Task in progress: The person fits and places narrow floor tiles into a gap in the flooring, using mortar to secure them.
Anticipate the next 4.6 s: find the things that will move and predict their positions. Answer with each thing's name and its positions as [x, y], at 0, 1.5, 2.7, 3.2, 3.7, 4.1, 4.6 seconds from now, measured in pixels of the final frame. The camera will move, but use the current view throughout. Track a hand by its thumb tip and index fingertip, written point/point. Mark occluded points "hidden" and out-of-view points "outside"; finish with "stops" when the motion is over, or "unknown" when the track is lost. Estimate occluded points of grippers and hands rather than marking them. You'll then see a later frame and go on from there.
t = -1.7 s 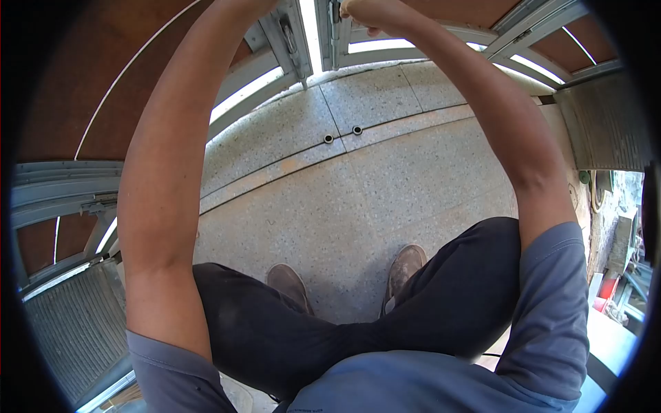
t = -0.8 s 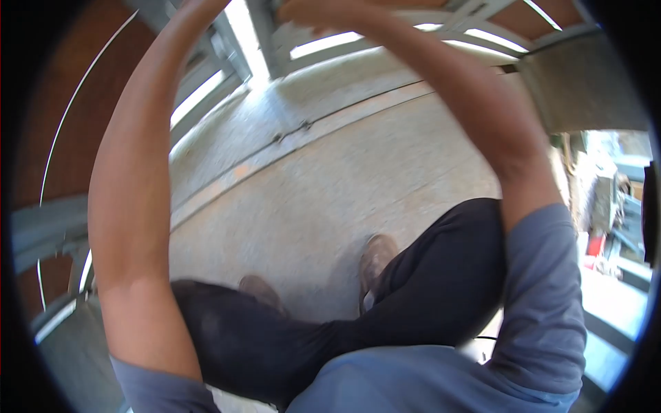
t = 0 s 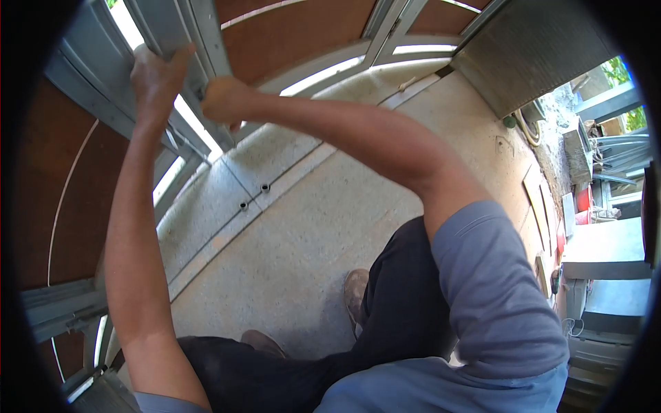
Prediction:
grey metal folding gate leaf with brown panels: [289, 36] [272, 2] [272, 2] [272, 2] hidden hidden hidden
left hand: [192, 43]/[153, 53] [159, 282]/[120, 249] unknown
right hand: [210, 111]/[220, 121] [346, 237]/[352, 239] unknown

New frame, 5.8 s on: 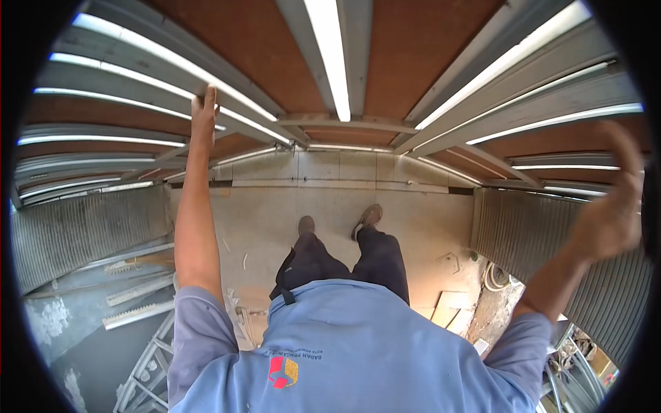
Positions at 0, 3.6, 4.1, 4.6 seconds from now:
grey metal folding gate leaf with brown panels: [356, 62] hidden hidden [355, 129]

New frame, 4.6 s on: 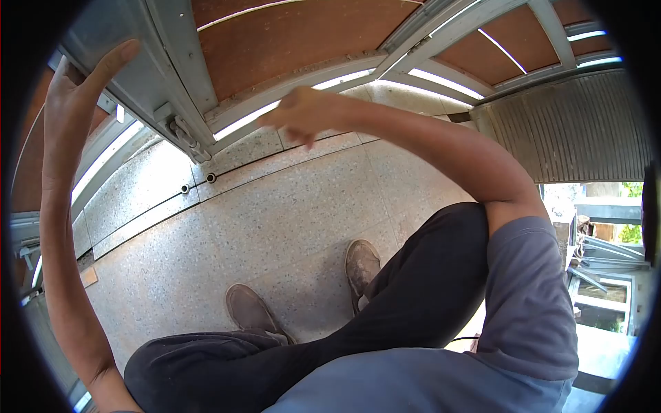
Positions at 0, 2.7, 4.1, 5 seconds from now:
grey metal folding gate leaf with brown panels: [294, 36] [260, 99] [279, 96] [270, 126]
left hand: [133, 58]/[114, 50] [128, 95]/[116, 49] unknown
right hand: [261, 120]/[287, 130] [163, 171]/[174, 180] [179, 177]/[191, 188] [182, 191]/[197, 202]

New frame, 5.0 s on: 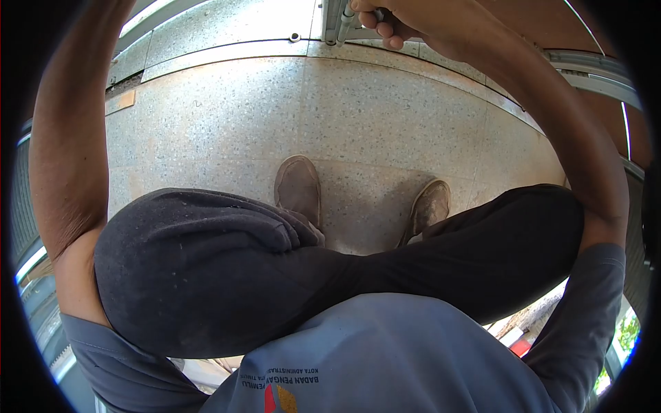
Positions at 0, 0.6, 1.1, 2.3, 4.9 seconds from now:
grey metal folding gate leaf with brown panels: [532, 23] [545, 42] [554, 53] [527, 14] [539, 26]
right hand: [365, 1]/[373, 24] [375, 20]/[383, 46] [382, 37]/[387, 58] outside/[358, 3] outside/[337, 7]

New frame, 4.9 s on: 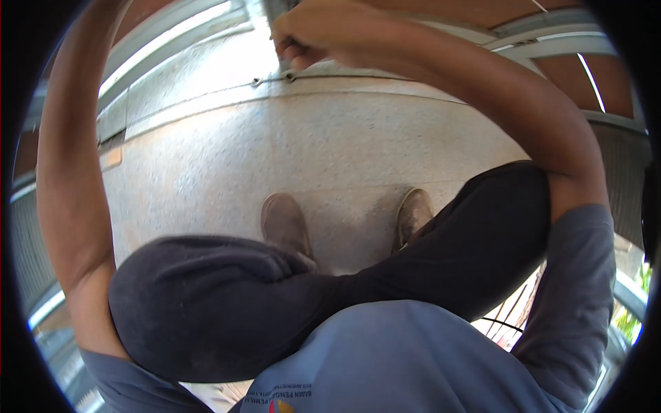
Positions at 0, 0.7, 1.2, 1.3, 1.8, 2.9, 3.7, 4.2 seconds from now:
grey metal folding gate leaf with brown panels: [454, 12] [449, 3] [453, 25] [458, 28] outside outside outside outside
right hand: [271, 37]/[278, 51] [304, 44]/[317, 58] [323, 38]/[339, 57] [323, 38]/[338, 55] [307, 32]/[325, 48] [300, 23]/[305, 29] [302, 11]/[306, 25] [282, 4]/[281, 18]

